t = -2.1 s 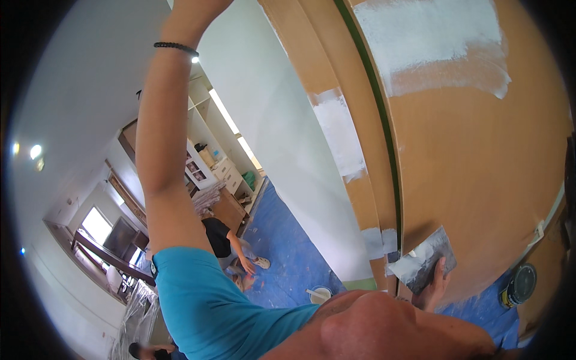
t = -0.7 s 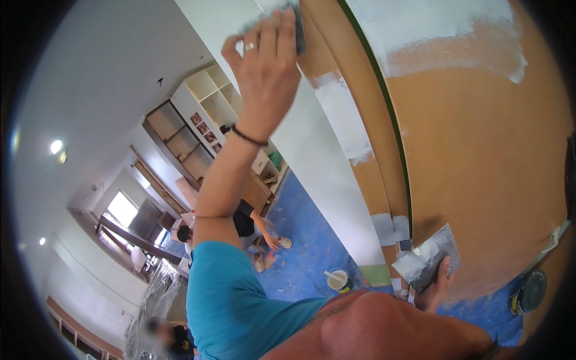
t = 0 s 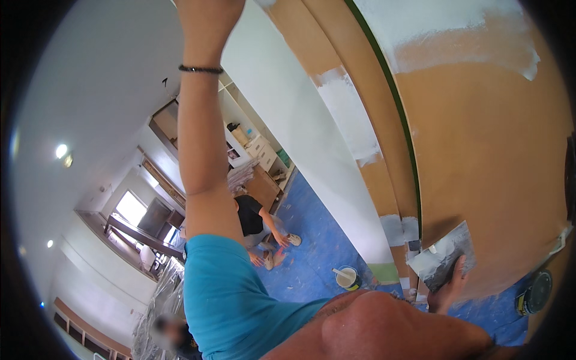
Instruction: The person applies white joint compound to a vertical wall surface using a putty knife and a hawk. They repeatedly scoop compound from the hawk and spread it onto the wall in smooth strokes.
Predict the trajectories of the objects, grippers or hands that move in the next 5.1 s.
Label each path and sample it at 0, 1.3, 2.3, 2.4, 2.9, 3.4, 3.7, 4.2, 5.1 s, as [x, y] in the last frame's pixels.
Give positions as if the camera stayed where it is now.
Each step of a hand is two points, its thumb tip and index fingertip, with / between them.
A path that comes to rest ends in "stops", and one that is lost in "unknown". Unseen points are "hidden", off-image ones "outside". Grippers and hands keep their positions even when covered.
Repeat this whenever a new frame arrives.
small metal putty scraper: hidden hidden [396, 185] [398, 215] outside hidden hidden hidden [287, 245]
large metal putty plate (hawk): [443, 257] [421, 257] [417, 259] [417, 259] [423, 259] [414, 258] [414, 259] [412, 259] [378, 249]
left hand: outside [263, 90]/[288, 55] [350, 213]/[387, 197] [363, 243]/[401, 233] [204, 12]/outside outside outside outside [282, 246]/[289, 239]
right hand: [464, 258]/[459, 251] [444, 251]/[429, 239] [439, 252]/[424, 239] [438, 251]/[423, 239] [446, 253]/[431, 240] [434, 251]/[423, 238] [433, 251]/[422, 238] [431, 251]/[416, 241] [391, 260]/[392, 239]

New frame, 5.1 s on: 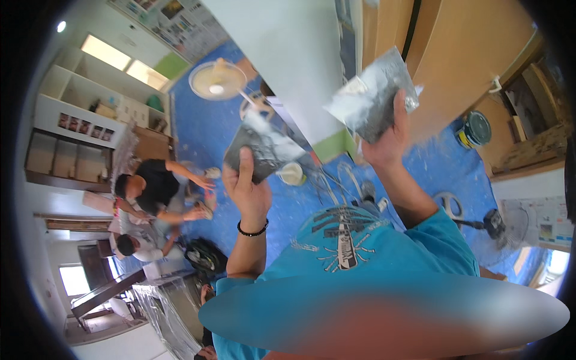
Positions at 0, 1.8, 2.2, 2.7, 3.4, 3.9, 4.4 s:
small metal putty scraper: [261, 148] [266, 126] hidden hidden hidden hidden hidden
large metal putty plate (hawk): [374, 95] [432, 129] [465, 96] [464, 90] [463, 84] [465, 83] [466, 79]
left hand: [255, 154]/[256, 140] [241, 141]/[247, 110] unknown
right hand: [400, 98]/[383, 81] [457, 141]/[444, 114] [484, 107]/[473, 91] [477, 99]/[463, 91] [477, 96]/[463, 89] [479, 94]/[464, 87] [480, 91]/[465, 83]

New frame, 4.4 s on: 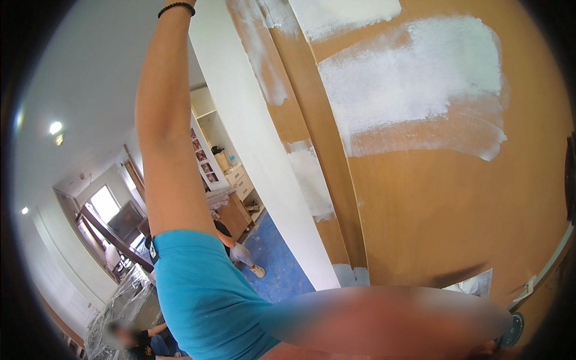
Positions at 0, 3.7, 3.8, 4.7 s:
large metal putty plate (hawk): [472, 286] [333, 274] [333, 271] [308, 279]
right hand: [479, 301]/[473, 290] [348, 265]/[337, 259] [350, 262]/[340, 254] [320, 279]/[320, 273]

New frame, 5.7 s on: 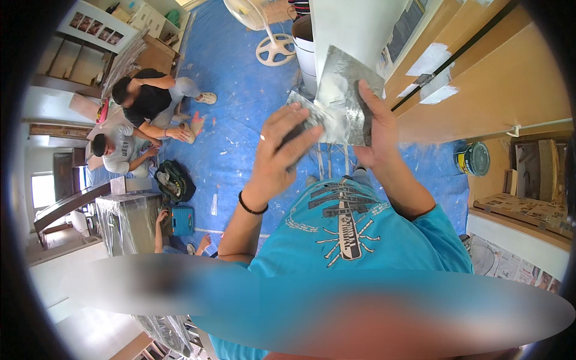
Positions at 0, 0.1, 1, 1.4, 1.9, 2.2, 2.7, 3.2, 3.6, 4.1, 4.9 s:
small metal putty scraper: [301, 119] [295, 117] [466, 27] hidden hidden hidden hidden hidden hidden hidden hidden
large metal putty plate (hawk): [348, 97] [353, 94] [525, 174] [504, 268] [407, 345] [390, 349] [380, 347] [383, 345] [387, 346] [386, 343] [394, 340]
left hand: [308, 145]/[322, 131] [294, 134]/[314, 118] [459, 30]/[460, 14] unknown
right hand: [364, 82]/[344, 77] [373, 79]/[354, 74] [530, 196]/[535, 190] [502, 291]/[505, 286] outside outside outside/[372, 359] [366, 357]/[374, 357] [369, 359]/[376, 359] [369, 357]/[375, 358] [377, 354]/[385, 353]

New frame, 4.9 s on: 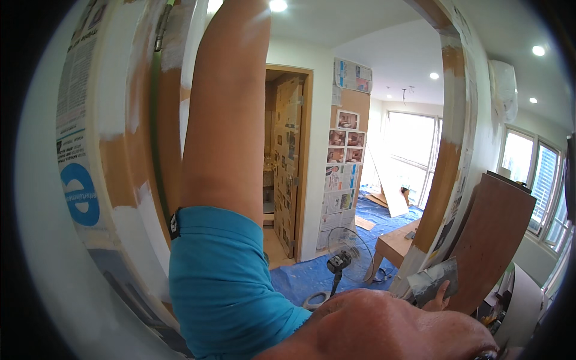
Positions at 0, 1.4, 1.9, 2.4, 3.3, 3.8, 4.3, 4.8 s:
small metal putty scraper: hidden hidden hidden hidden [351, 110] [390, 299] [383, 295] [369, 289]
large metal putty plate (hawk): [433, 282] [424, 283] [422, 278] [403, 274] [394, 278] [394, 304] [425, 291] [397, 295]
right hand: [448, 282]/[444, 275] [440, 281]/[436, 275] [436, 277]/[432, 270] [418, 270]/[414, 271] [409, 273]/[398, 269] [407, 301]/[396, 298] [440, 291]/[435, 286] [399, 295]/[393, 296]

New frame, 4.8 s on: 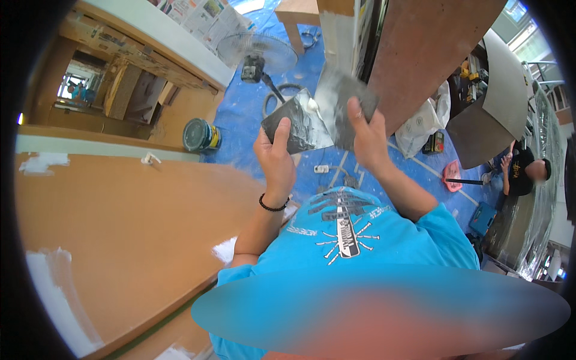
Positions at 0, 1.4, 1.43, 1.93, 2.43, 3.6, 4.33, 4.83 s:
small metal putty scraper: [297, 122] [289, 150] [295, 149] [327, 128] [341, 100] hidden hidden hidden
large metal putty plate (hawk): [345, 103] [364, 72] [363, 73] [356, 60] [359, 66] [428, 68] [428, 65] [429, 63]
left hand: [282, 123]/[285, 115] [284, 154]/[287, 148] [289, 153]/[290, 147] [333, 140]/[321, 119] [348, 126]/[352, 92] unknown
right hand: [348, 107]/[340, 104] [373, 58]/[363, 57] [373, 59]/[363, 58] [372, 44]/[356, 46] [370, 57]/[354, 57] [447, 68]/[443, 67] stops

